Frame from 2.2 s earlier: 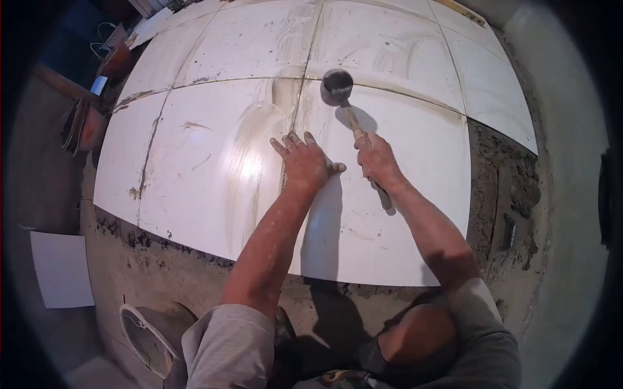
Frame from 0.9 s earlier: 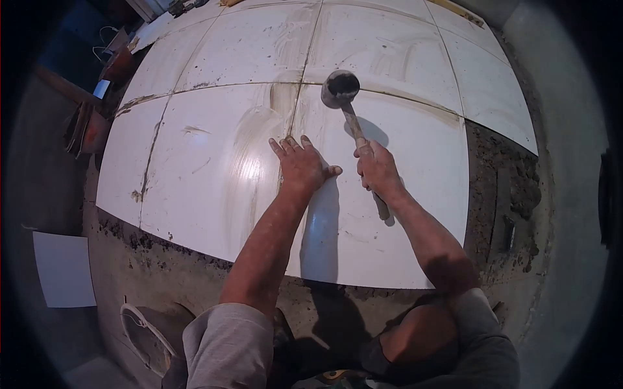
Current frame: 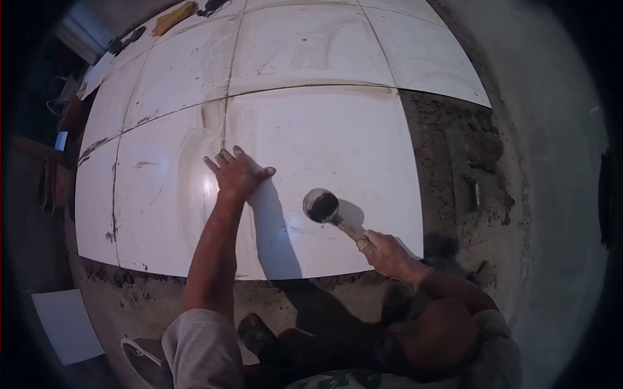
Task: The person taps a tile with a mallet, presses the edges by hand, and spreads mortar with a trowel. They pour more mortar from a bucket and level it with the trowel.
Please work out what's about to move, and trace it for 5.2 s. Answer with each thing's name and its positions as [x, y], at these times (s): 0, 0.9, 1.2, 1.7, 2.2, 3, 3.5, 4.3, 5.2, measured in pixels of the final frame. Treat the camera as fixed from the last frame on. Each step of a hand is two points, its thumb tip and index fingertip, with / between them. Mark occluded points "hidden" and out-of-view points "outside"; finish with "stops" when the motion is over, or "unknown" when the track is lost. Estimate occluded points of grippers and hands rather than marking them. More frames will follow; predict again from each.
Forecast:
rubber mallet with wooden handle: [339, 221] [430, 272] [461, 289] [466, 289] [432, 292] [415, 286] [432, 290] [432, 290] hidden
left hand: [274, 171]/[235, 147] [227, 215]/[218, 212] [243, 207]/[225, 192] [244, 203]/[224, 189] [197, 271]/[183, 272] [199, 297]/[194, 284] [257, 299]/[245, 284] [265, 302]/[252, 288] [219, 312]/[218, 309]
right hand: [362, 242]/[368, 243] [436, 344]/[438, 335] [447, 337]/[450, 325] [457, 334]/[460, 325] [425, 331]/[419, 324] [418, 313]/[422, 303] [455, 251]/[462, 240] [445, 251]/[453, 236] [250, 313]/[241, 310]

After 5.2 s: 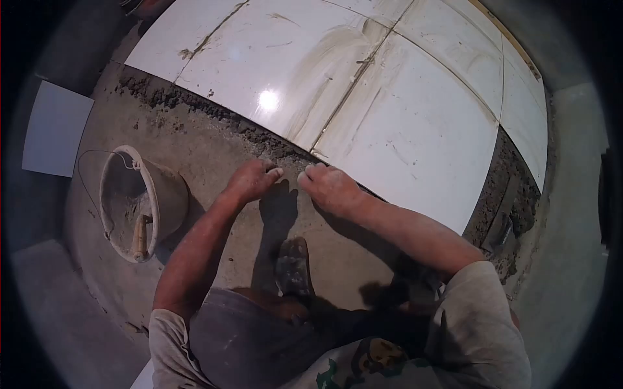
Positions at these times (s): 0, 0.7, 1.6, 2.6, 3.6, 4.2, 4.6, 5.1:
left hand: [280, 171]/[274, 170] [303, 176]/[299, 172] [314, 162]/[313, 165] [313, 161]/[314, 161] [312, 166]/[317, 160] [314, 164]/[315, 160] [315, 164]/[317, 161] [318, 163]/[320, 161]
right hand: [315, 190]/[309, 181] [339, 224]/[338, 214] [352, 225]/[352, 212] [343, 224]/[342, 211] [347, 224]/[347, 206] [337, 217]/[338, 201] [337, 216]/[338, 202] [380, 205]/[383, 191]

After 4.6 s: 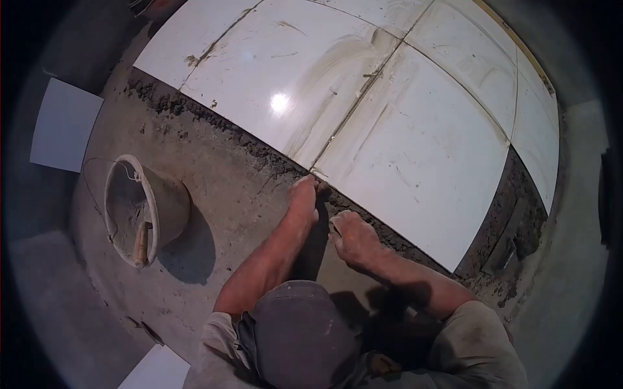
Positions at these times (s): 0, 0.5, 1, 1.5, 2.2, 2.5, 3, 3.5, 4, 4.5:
left hand: [315, 182]/[317, 179] [317, 182]/[320, 180] [324, 193]/[315, 183] [330, 194]/[325, 191] [325, 185]/[328, 193] [303, 195]/[300, 200] [277, 204]/[273, 204] [253, 213]/[250, 211] [238, 219]/[238, 216] [234, 211]/[233, 209]
right hand: [332, 238]/[335, 223] [376, 231]/[380, 216] [446, 265]/[452, 255] [436, 258]/[441, 245] [438, 257]/[443, 247] [475, 217]/[484, 206] [502, 139]/[511, 142] unknown

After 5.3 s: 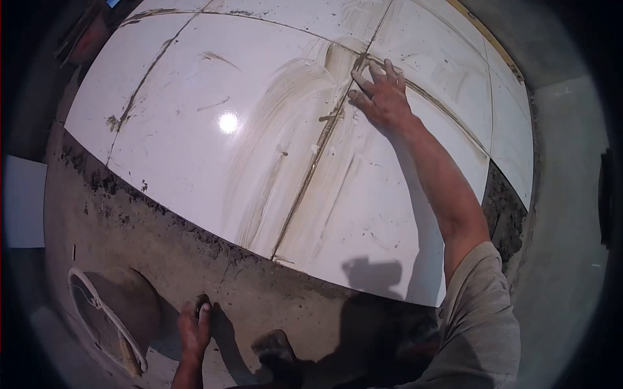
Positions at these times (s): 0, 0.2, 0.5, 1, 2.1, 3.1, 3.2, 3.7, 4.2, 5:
left hand: [205, 308]/[202, 300] [206, 309]/[203, 301] [204, 306]/[200, 297] [223, 279]/[211, 266] [350, 229]/[338, 199] unknown
right hand: [351, 96]/[357, 72] [340, 127]/[345, 97] [306, 263]/[290, 226] [402, 296]/[393, 279] [453, 272]/[454, 275] unknown

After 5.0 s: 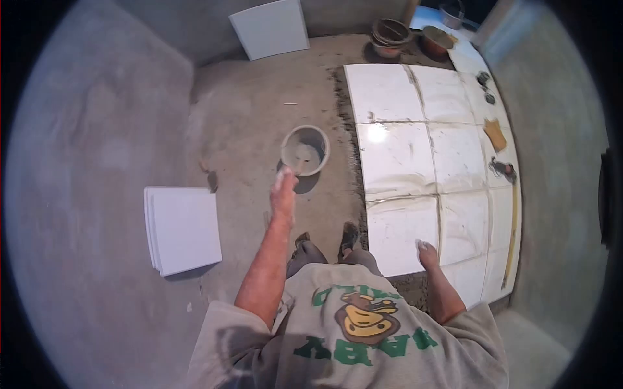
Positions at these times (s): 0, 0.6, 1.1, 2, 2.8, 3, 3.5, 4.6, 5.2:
left hand: [288, 169]/[288, 167] [207, 242]/[214, 240] [198, 262]/[205, 260] [192, 71]/[199, 73] [284, 1]/[286, 6] outside outside outside [386, 21]/[382, 28]
right hand: [417, 241]/[422, 243] [279, 190]/[285, 188] [211, 197]/[221, 191] [230, 53]/[245, 48] [296, 19]/[304, 27] [328, 1]/[335, 8] [344, 52]/[346, 66] [387, 15]/[386, 23] [401, 58]/[391, 61]

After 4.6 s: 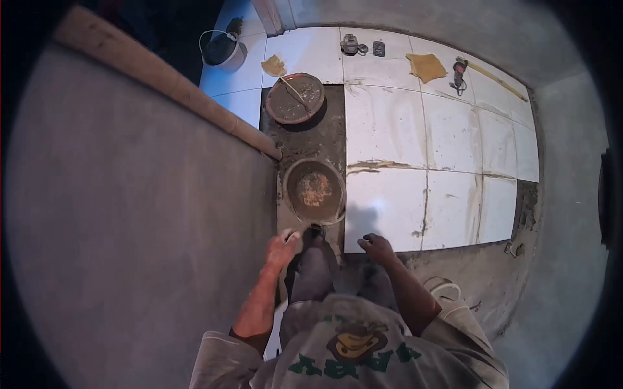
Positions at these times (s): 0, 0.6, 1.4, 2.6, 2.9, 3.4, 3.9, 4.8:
stack of empty mortar-stained buckets: [314, 192] [315, 196] [323, 168] [272, 57] [241, 71] [175, 111] [143, 120] [165, 113]
left hand: [298, 234]/[292, 231] [275, 189]/[284, 194] [274, 151]/[279, 165] [227, 88]/[244, 93] [259, 101]/[262, 106] [239, 90]/[242, 102] [234, 88]/[239, 101] [244, 91]/[246, 107]
right hand: [359, 243]/[366, 241] [351, 184]/[347, 194] [364, 155]/[352, 161] [285, 22]/[284, 21] [239, 33]/[247, 32] [168, 75]/[177, 72] [125, 91]/[140, 82] [275, 80]/[284, 79]

